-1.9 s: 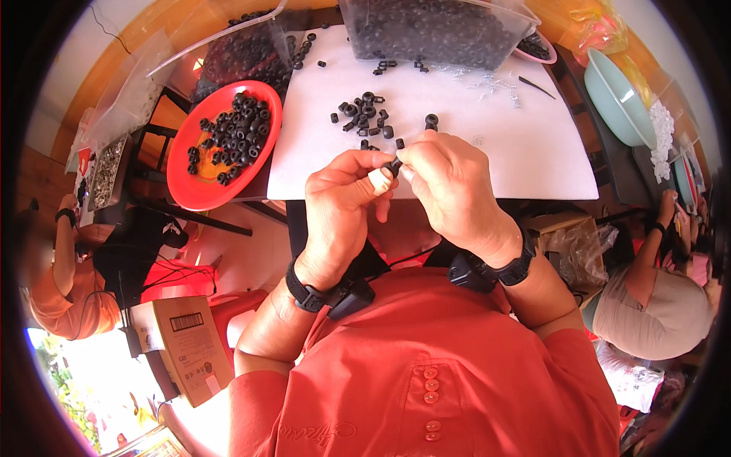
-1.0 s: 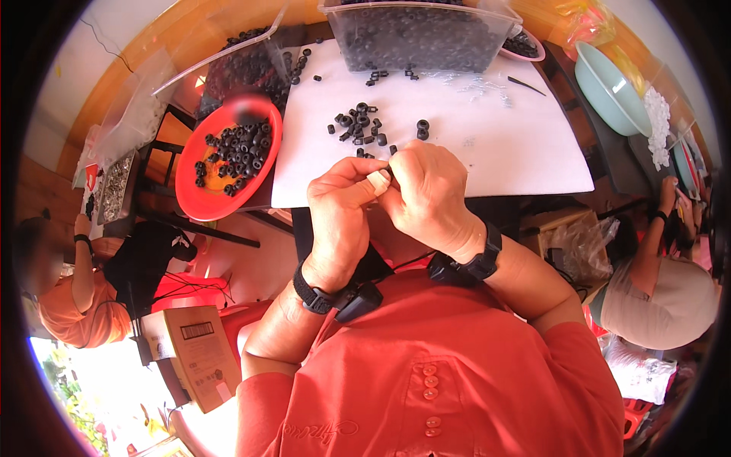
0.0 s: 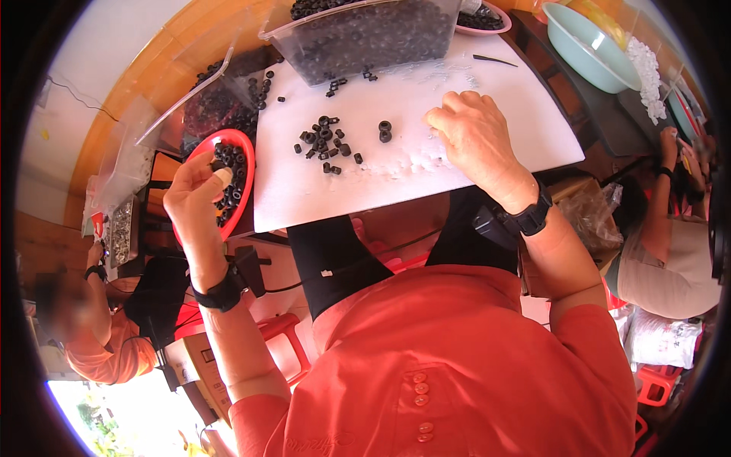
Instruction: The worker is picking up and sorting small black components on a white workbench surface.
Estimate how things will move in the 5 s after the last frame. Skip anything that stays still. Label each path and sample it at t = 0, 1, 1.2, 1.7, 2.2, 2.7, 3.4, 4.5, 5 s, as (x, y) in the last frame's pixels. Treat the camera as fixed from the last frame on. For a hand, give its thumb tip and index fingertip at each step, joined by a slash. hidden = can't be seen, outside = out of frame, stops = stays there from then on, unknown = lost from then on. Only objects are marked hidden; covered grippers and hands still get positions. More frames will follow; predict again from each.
black plastic ring component: (385, 136) hidden hidden (363, 178) (358, 192) (356, 224) (352, 214) (320, 191) (321, 190)
left hand: (223, 168)/(217, 156) (383, 134)/(374, 131) (382, 140)/(377, 137) (352, 176)/(362, 165) (346, 186)/(357, 177) (351, 223)/(364, 213) (338, 216)/(353, 202) (316, 187)/(333, 179) (317, 190)/(328, 176)
right hand: (447, 128)/(439, 127) (445, 131)/(441, 132) (442, 137)/(441, 138) (390, 176)/(391, 169) (374, 192)/(374, 186) (363, 228)/(372, 218) (362, 202)/(361, 199) (350, 207)/(322, 182) (354, 192)/(328, 176)

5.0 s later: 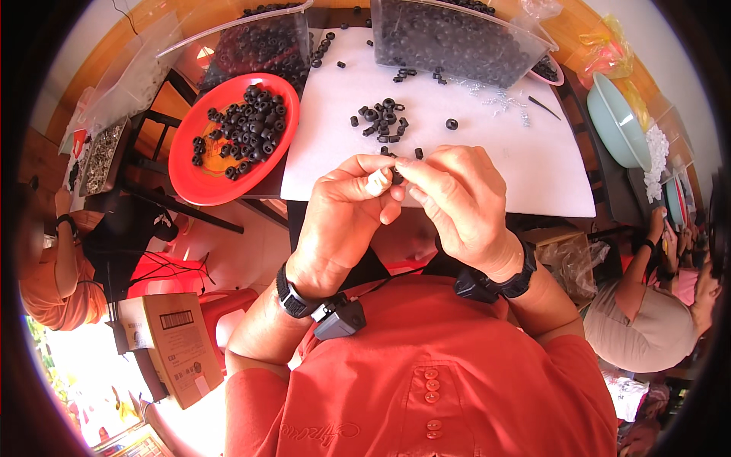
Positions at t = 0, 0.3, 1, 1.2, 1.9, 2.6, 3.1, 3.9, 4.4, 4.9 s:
black plastic ring component: (395, 175) (401, 181) (389, 173) (378, 165) (385, 161) (415, 164) (428, 165) (423, 169) (417, 163) (417, 167)
left hand: (382, 172)/(393, 162) (387, 175)/(394, 161) (379, 171)/(392, 152) (363, 163)/(382, 148) (376, 161)/(392, 147) (408, 165)/(420, 153) (423, 167)/(426, 157) (415, 166)/(421, 161) (407, 162)/(416, 158) (410, 166)/(415, 163)
right hand: (420, 187)/(411, 163) (416, 188)/(420, 180) (442, 140)/(447, 141) (427, 149)/(428, 149) (434, 156)/(428, 153) (442, 150)/(440, 146) (444, 151)/(446, 151) (435, 155)/(430, 158) (427, 156)/(423, 158) (430, 162)/(425, 156)

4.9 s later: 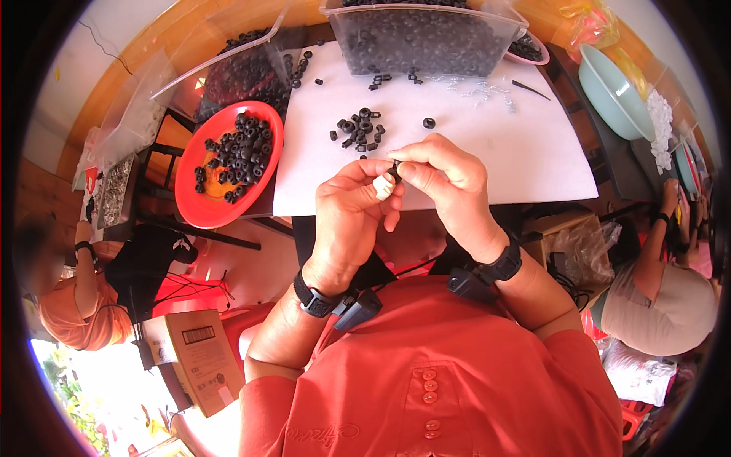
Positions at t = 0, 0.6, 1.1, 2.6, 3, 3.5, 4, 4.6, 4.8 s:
black plastic ring component: (394, 171) (397, 173) (395, 176) (407, 197) (375, 188) (334, 178) (295, 168) hidden hidden
batch of assembled black components: (240, 154) (240, 154) (240, 154) (240, 154) (240, 154) (240, 154) (240, 154) (233, 159) (230, 166)
left hand: (387, 172)/(393, 168) (388, 173)/(393, 167) (388, 175)/(393, 170) (403, 194)/(409, 204) (405, 196)/(406, 206) (413, 198)/(416, 212) (295, 175)/(302, 179) (195, 216)/(194, 217) (188, 224)/(191, 221)
right hand: (405, 165)/(399, 160) (407, 168)/(400, 167) (410, 170)/(409, 171) (404, 200)/(423, 193) (389, 211)/(408, 199) (405, 214)/(426, 208) (413, 201)/(407, 156) (465, 159)/(464, 150) (463, 163)/(463, 153)

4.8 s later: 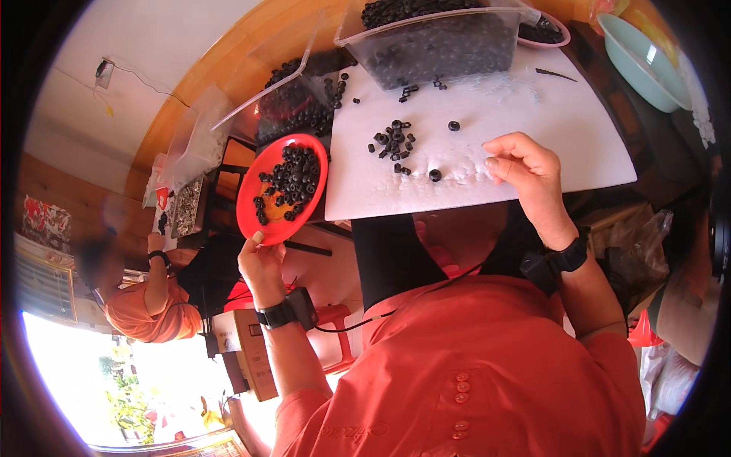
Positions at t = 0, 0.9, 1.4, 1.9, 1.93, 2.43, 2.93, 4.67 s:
red plastic plate: (282, 189) (206, 111) (217, 96) (209, 62) (206, 62) (266, 190) (291, 174) (311, 198)
batch of assembled black components: (291, 181) (215, 101) (241, 85) hidden hidden hidden hidden hidden
pile of small black sleeves: (393, 141) (393, 141) (393, 141) (393, 141) (393, 141) (393, 141) (390, 143) (411, 141)
left hand: (255, 231)/(259, 229) (165, 144)/(167, 140) (186, 101)/(182, 105) (186, 82)/(177, 91) (181, 84)/(172, 95) (222, 235)/(221, 229) (254, 213)/(262, 212) (364, 248)/(370, 237)
right hand: (490, 160)/(488, 150) (490, 175)/(490, 164) (492, 178)/(492, 168) (493, 176)/(493, 166) (493, 176)/(493, 166) (452, 175)/(449, 173) (421, 162)/(417, 158) unknown

